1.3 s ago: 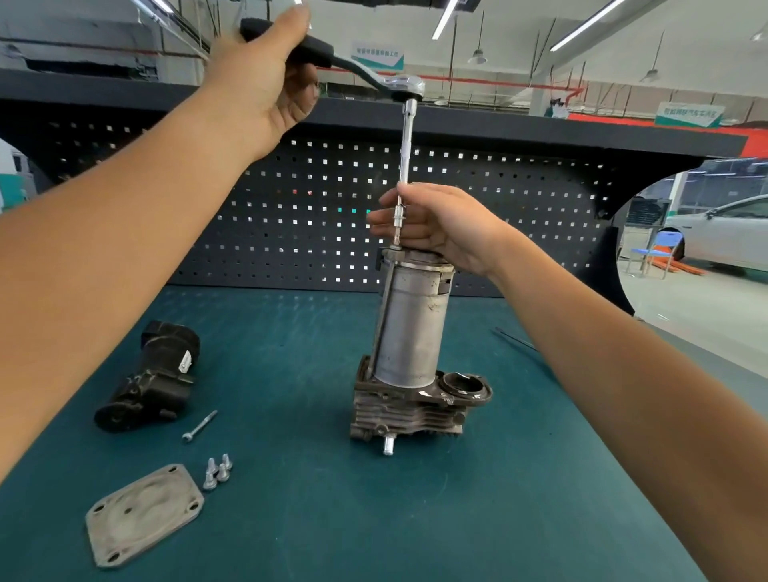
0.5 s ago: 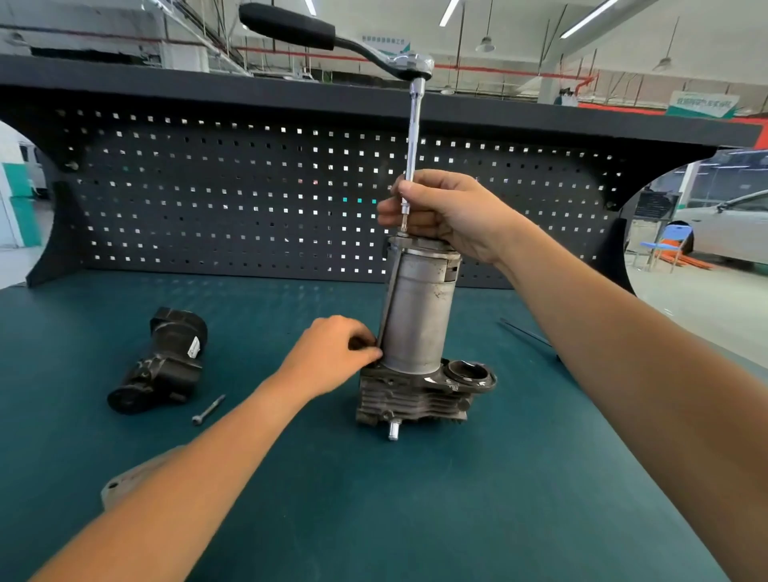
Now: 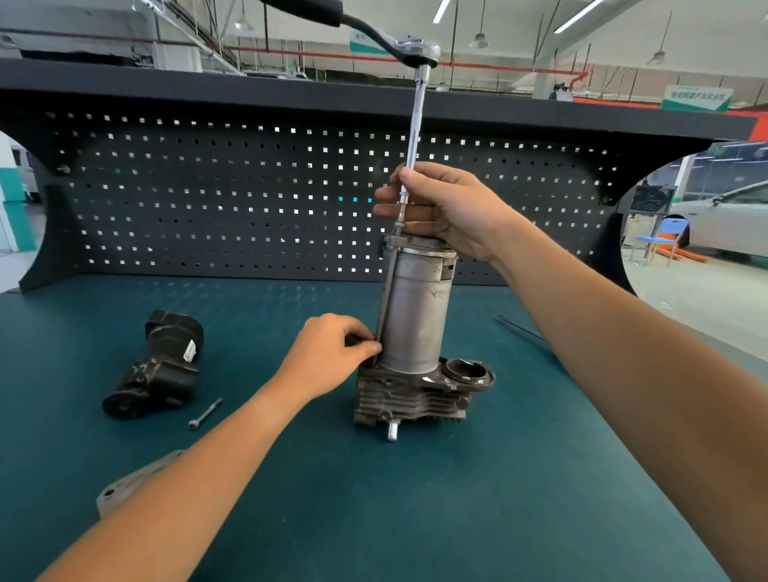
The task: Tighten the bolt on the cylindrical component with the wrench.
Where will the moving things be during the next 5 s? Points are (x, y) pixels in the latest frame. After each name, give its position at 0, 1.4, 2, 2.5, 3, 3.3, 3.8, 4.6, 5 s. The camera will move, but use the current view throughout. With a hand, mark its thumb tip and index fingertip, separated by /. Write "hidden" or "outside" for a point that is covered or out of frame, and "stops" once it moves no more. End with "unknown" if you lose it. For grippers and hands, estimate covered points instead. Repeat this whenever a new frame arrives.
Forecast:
ratchet wrench with black handle and extension bar: (415, 53) (422, 49) (412, 49) (430, 48) (442, 50) (406, 57) (406, 58) (424, 53) (404, 51)
left hand: (376, 342)/(378, 342) (432, 279)/(405, 224) (431, 275)/(404, 226) (383, 220)/(369, 187) outside outside outside outside outside
right hand: (396, 171)/(391, 180) (396, 174)/(389, 185) (394, 175)/(389, 182) (395, 177)/(390, 183) (394, 179)/(394, 181) (393, 170)/(380, 178) (383, 187)/(386, 194) (401, 162)/(390, 161) (395, 164)/(381, 170)

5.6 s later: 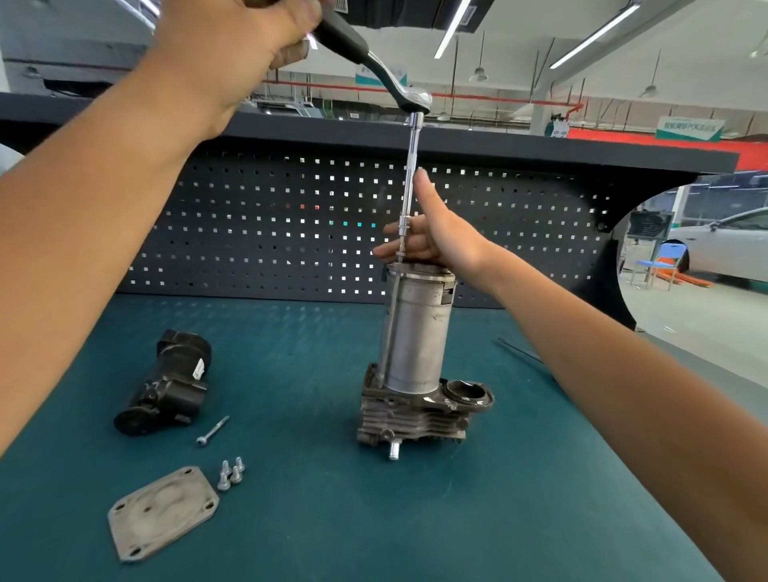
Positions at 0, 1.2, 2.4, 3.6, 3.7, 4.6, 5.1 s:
ratchet wrench with black handle and extension bar: (412, 101) (420, 100) (403, 98) (424, 100) (423, 98) (391, 104) (392, 105)
left hand: (313, 8)/(323, 9) (318, 10)/(324, 11) (333, 37)/(346, 43) (391, 17)/(393, 23) (343, 19)/(353, 37) (324, 37)/(329, 41) (331, 34)/(335, 45)
right hand: (409, 172)/(381, 229) (403, 188)/(400, 185) (393, 219)/(390, 218) (392, 195)/(404, 218) (402, 196)/(393, 219) (394, 199)/(396, 194) (390, 204)/(382, 220)

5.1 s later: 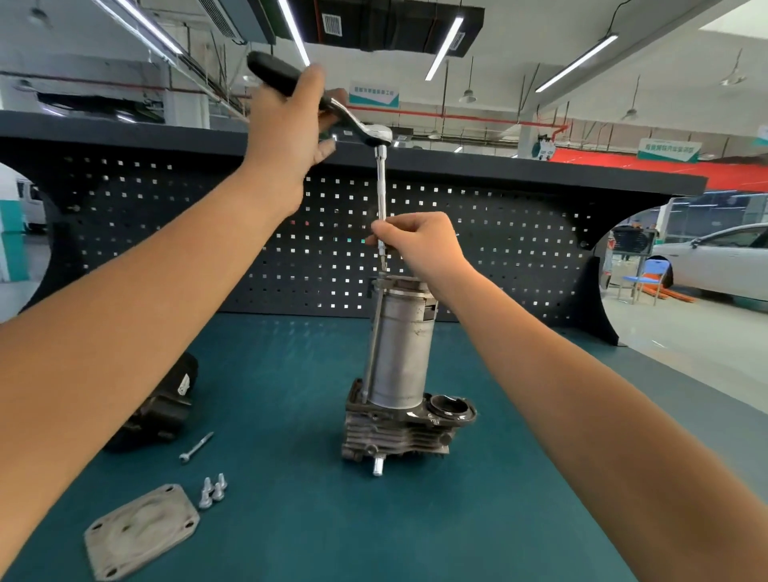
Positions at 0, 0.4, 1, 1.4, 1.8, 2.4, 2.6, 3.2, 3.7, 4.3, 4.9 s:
ratchet wrench with black handle and extension bar: (376, 134) (381, 137) (404, 132) (398, 130) (396, 132) (411, 133) (394, 133) (372, 138) (408, 134) (402, 139) (401, 137)
left hand: (318, 70)/(322, 80) (306, 86)/(322, 94) (324, 84)/(333, 92) (318, 72)/(326, 86) (329, 72)/(336, 82) (355, 66)/(363, 76) (310, 85)/(324, 96) (289, 111)/(313, 121) (328, 73)/(347, 93) (331, 75)/(341, 92) (336, 71)/(342, 89)
right hand: (374, 225)/(367, 240) (382, 224)/(369, 239) (390, 217)/(378, 233) (379, 207)/(394, 231) (378, 203)/(392, 225) (380, 202)/(399, 226) (382, 214)/(372, 225) (381, 221)/(370, 224) (383, 216)/(390, 232) (376, 231)/(383, 239) (384, 242)/(384, 224)

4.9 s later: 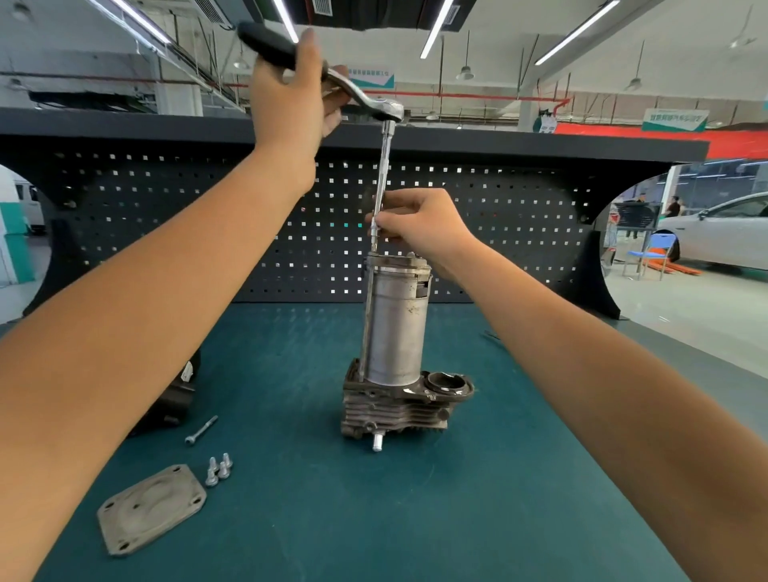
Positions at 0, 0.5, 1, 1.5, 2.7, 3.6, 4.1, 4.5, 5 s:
ratchet wrench with black handle and extension bar: (385, 109) (368, 106) (405, 108) (380, 109) (373, 106) (380, 104) (395, 108) (371, 103) (372, 102)
left hand: (313, 42)/(321, 61) (276, 58)/(300, 70) (360, 16)/(371, 49) (375, 41)/(380, 77) (371, 55)/(375, 98) (358, 23)/(375, 66) (333, 46)/(344, 70) (304, 46)/(312, 61) (362, 28)/(372, 65)
right hand: (374, 219)/(374, 202) (371, 202)/(356, 203) (364, 203)/(377, 227) (359, 209)/(364, 217) (367, 190)/(360, 211) (369, 187)/(366, 213) (374, 206)/(377, 232) (377, 199)/(370, 194) (359, 196)/(362, 216)

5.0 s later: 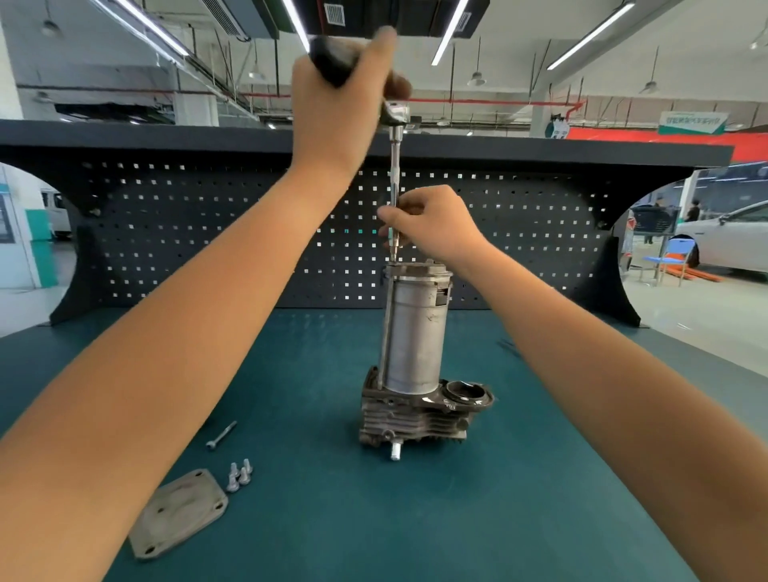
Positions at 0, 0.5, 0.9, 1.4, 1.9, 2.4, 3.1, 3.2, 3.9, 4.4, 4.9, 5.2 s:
ratchet wrench with black handle and extension bar: (395, 114) (398, 119) (378, 120) (399, 115) (397, 88) (394, 118) (395, 119) (396, 119) (405, 120) (395, 115) (387, 118) (410, 120)
left hand: (388, 44)/(399, 79) (386, 65)/(390, 96) (303, 87)/(311, 97) (361, 36)/(377, 69) (427, 62)/(422, 106) (324, 86)/(332, 87) (321, 70)/(338, 76) (322, 81)/(337, 83) (361, 40)/(376, 69) (337, 86)/(349, 88) (335, 89)/(327, 96) (352, 68)/(363, 80)
right hand: (379, 206)/(382, 225) (386, 203)/(393, 229) (381, 210)/(369, 219) (383, 205)/(379, 226) (386, 196)/(378, 216) (390, 223)/(376, 228) (389, 215)/(376, 232) (386, 225)/(372, 231) (385, 225)/(374, 241) (386, 289)/(411, 276) (375, 310)/(390, 271) (380, 306)/(385, 253)

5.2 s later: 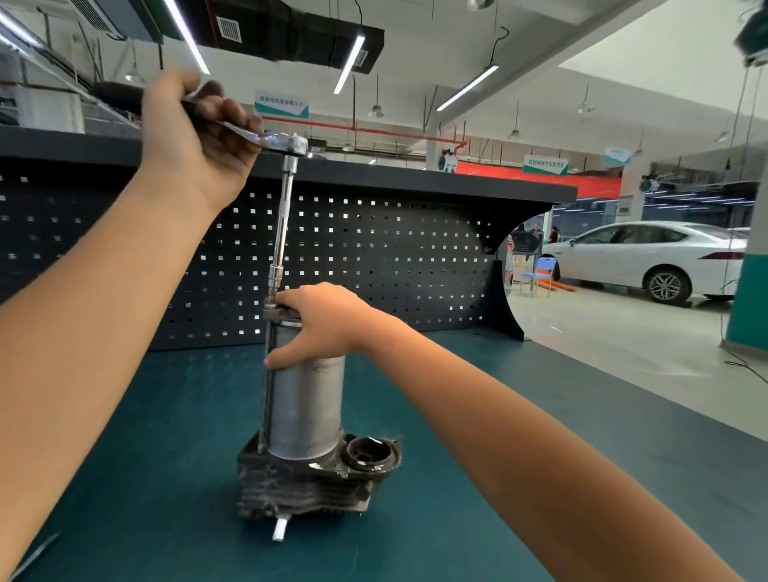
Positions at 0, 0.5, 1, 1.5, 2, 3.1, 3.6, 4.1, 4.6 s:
ratchet wrench with black handle and extension bar: (286, 144) (244, 144) (253, 142) (251, 140) (244, 135) (262, 142) (249, 139) (239, 137) (228, 138)
left hand: (209, 77)/(218, 92) (166, 65)/(173, 92) (161, 65)/(171, 92) (156, 75)/(159, 87) (173, 98)/(162, 109) (197, 74)/(186, 83) (173, 85)/(167, 96) (151, 82)/(142, 93) (137, 87)/(125, 103)
right hand: (262, 357)/(270, 291) (254, 364)/(268, 298) (263, 259)/(268, 249) (249, 331)/(303, 323) (261, 246)/(245, 254) (245, 193)/(252, 254) (232, 205)/(245, 264) (272, 398)/(298, 285) (270, 381)/(294, 308)

